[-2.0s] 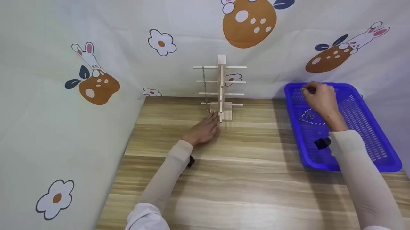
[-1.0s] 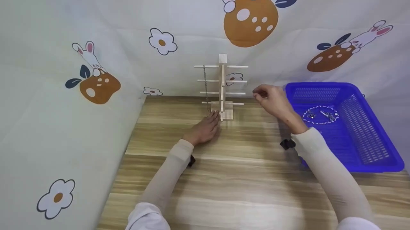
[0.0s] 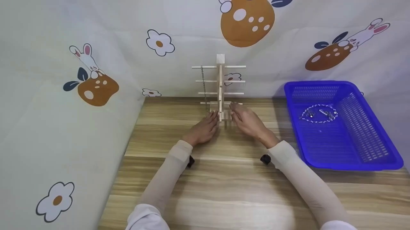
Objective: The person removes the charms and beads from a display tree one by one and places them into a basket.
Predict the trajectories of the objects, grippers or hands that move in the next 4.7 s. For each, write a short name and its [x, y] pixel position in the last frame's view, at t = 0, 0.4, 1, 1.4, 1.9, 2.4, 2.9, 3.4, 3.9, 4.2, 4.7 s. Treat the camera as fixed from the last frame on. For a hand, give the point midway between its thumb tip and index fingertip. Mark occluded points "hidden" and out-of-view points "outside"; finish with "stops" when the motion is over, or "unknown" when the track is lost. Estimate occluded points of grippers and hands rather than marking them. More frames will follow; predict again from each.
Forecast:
thin metal chain necklace with pendant: [204, 89] [204, 89] [204, 89] [204, 89] [204, 89] [204, 89] [205, 89] [203, 90] [196, 89] [186, 90] [191, 89]
right hand: [228, 111] [223, 123] stops

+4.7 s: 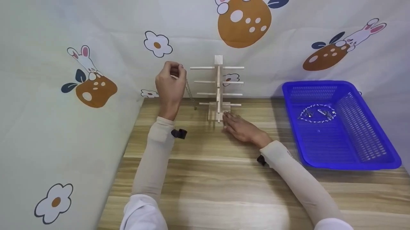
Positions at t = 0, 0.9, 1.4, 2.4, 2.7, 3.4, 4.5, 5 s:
thin metal chain necklace with pendant: [190, 90] [204, 93] [220, 110] [276, 105] [282, 104] [311, 95] [330, 115] [321, 124]
left hand: [178, 68] [196, 71] [223, 80] [281, 83] [294, 76] [325, 69] [352, 89] [344, 100]
right hand: [222, 123] [242, 103] [256, 92] [317, 94] [334, 96] [363, 102] [365, 114] [358, 116]

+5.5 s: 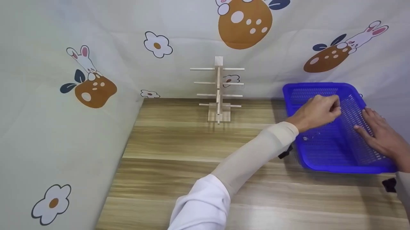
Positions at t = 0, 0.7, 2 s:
thin metal chain necklace with pendant: [314, 135] [310, 138] [312, 148]
left hand: [334, 112] [326, 122] [315, 138]

